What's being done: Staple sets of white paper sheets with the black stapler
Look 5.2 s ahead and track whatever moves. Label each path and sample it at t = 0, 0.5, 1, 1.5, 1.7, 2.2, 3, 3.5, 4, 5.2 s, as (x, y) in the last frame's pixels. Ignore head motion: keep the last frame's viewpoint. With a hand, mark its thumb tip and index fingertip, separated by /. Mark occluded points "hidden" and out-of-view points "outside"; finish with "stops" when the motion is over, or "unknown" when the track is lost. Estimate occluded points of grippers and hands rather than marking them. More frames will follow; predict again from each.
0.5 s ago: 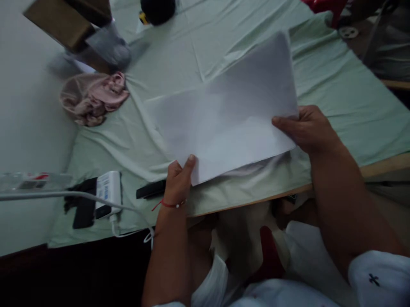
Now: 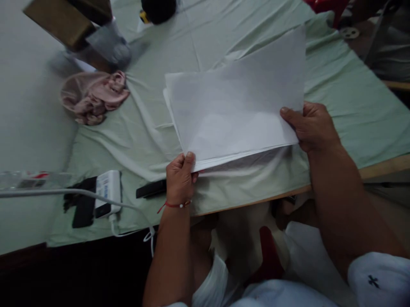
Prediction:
stack of white paper sheets: (236, 111) (244, 107) (241, 112) (236, 122) (236, 122) (237, 87) (232, 113) (236, 119) (231, 134) (224, 122)
left hand: (197, 150)/(192, 163) (191, 148)/(190, 160) (178, 146)/(187, 160) (182, 148)/(187, 151) (194, 152)/(188, 160) (186, 149)/(188, 156) (185, 159)/(172, 160) (196, 159)/(185, 151) (196, 158)/(183, 149) (188, 157)/(185, 145)
right hand: (275, 109)/(280, 111) (277, 109)/(283, 112) (274, 113)/(280, 116) (270, 119)/(276, 122) (270, 119)/(276, 121) (281, 109)/(285, 108) (273, 133)/(281, 128) (276, 125)/(281, 111) (265, 140)/(270, 124) (270, 116)/(270, 119)

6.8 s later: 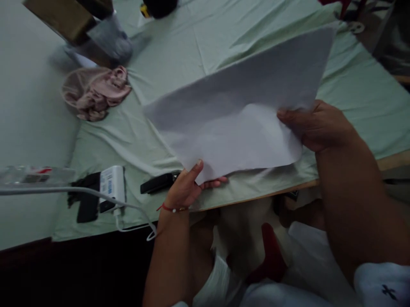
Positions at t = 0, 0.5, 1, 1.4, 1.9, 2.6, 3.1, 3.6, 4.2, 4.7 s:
stack of white paper sheets: (243, 113) (247, 122) (226, 121) (221, 109) (219, 91) (218, 128) (213, 131) (208, 134) (229, 94) (230, 119)
black stapler: (160, 182) (160, 182) (160, 182) (160, 182) (160, 182) (160, 183) (168, 180) (172, 179) (153, 183) (153, 183)
left hand: (206, 158)/(213, 159) (212, 170)/(209, 184) (202, 171)/(195, 178) (192, 172)/(189, 177) (168, 167)/(165, 171) (152, 172)/(146, 165) (155, 171)/(154, 162) (164, 170)/(161, 159) (137, 157)/(159, 158) (197, 149)/(193, 155)
right hand: (276, 115)/(282, 110) (276, 118)/(286, 121) (265, 133)/(271, 136) (262, 137)/(270, 139) (270, 121)/(279, 124) (245, 142)/(260, 139) (240, 144)/(250, 143) (234, 140)/(241, 144) (265, 111)/(277, 111) (271, 120)/(272, 118)

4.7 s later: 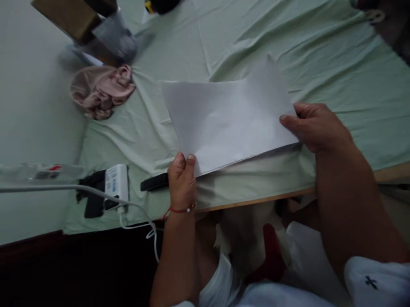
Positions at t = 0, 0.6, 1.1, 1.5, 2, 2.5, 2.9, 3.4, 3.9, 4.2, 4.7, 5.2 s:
stack of white paper sheets: (232, 119) (247, 106) (249, 102) (247, 102) (243, 106) (231, 85) (226, 78) (244, 114) (249, 117) (248, 107) (241, 100) (219, 104)
left hand: (197, 151)/(193, 156) (196, 142)/(197, 158) (200, 146)/(195, 159) (196, 144)/(192, 164) (177, 142)/(195, 146) (190, 147)/(185, 148) (191, 152)/(177, 151) (203, 154)/(186, 136) (203, 159)/(194, 153) (202, 152)/(196, 147) (214, 159)/(210, 161) (203, 160)/(197, 167)
right hand: (275, 120)/(276, 118) (283, 116)/(287, 112) (286, 115)/(289, 110) (286, 114)/(289, 111) (283, 116)/(286, 111) (288, 107)/(294, 97) (289, 114)/(304, 108) (284, 125)/(293, 109) (276, 133)/(285, 115) (278, 124)/(283, 122) (282, 121)/(285, 117) (273, 134)/(277, 133)

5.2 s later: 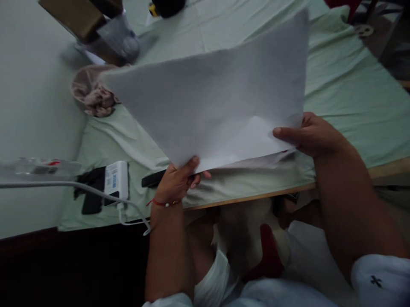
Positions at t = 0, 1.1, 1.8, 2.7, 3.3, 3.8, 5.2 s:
stack of white paper sheets: (221, 104) (234, 111) (215, 132) (212, 131) (252, 92) (241, 126) (253, 102)
black stapler: (156, 178) (156, 178) (156, 178) (169, 175) (155, 179) stops
left hand: (205, 157)/(198, 164) (143, 152)/(145, 154) (129, 160)/(141, 156) (159, 160)/(157, 156) (189, 145)/(182, 142) (194, 142)/(192, 160) (195, 139)/(197, 156)
right hand: (271, 133)/(275, 133) (263, 131)/(280, 129) (240, 146)/(250, 144) (240, 135)/(247, 138) (280, 112)/(294, 110) (282, 123)/(283, 120) (288, 115)/(294, 110)

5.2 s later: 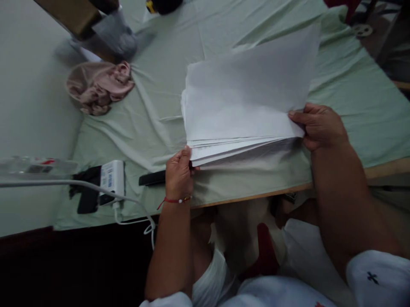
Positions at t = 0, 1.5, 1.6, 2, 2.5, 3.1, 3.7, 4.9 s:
stack of white paper sheets: (249, 102) (241, 105) (244, 107) (242, 100) (251, 131) (243, 101) (247, 127) (248, 118)
left hand: (191, 140)/(193, 157) (195, 150)/(184, 152) (197, 146)/(185, 155) (197, 144)/(190, 145) (202, 155)/(195, 149) (203, 148)/(207, 152) (199, 154)/(193, 150) (209, 159)/(200, 152)
right hand: (284, 116)/(290, 111) (281, 121)/(302, 100) (282, 121)/(303, 100) (279, 124)/(292, 105) unknown

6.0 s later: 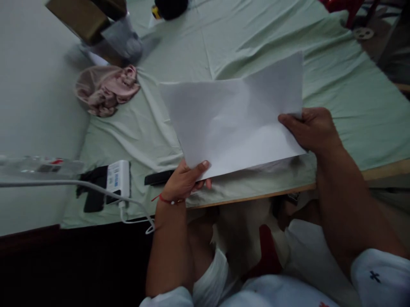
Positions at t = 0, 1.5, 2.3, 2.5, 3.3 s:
stack of white paper sheets: (237, 121) (226, 115) (216, 131) (214, 131) (243, 98)
black stapler: (160, 178) (160, 178) (173, 174) (174, 173) (146, 184)
left hand: (215, 161)/(207, 176) (148, 160)/(149, 163) (159, 162)/(158, 154) (162, 163)/(160, 154) (157, 151)/(169, 148)
right hand: (276, 118)/(295, 131) (258, 136)/(271, 139) (241, 147)/(251, 146) (242, 147)/(249, 146) (280, 119)/(291, 116)

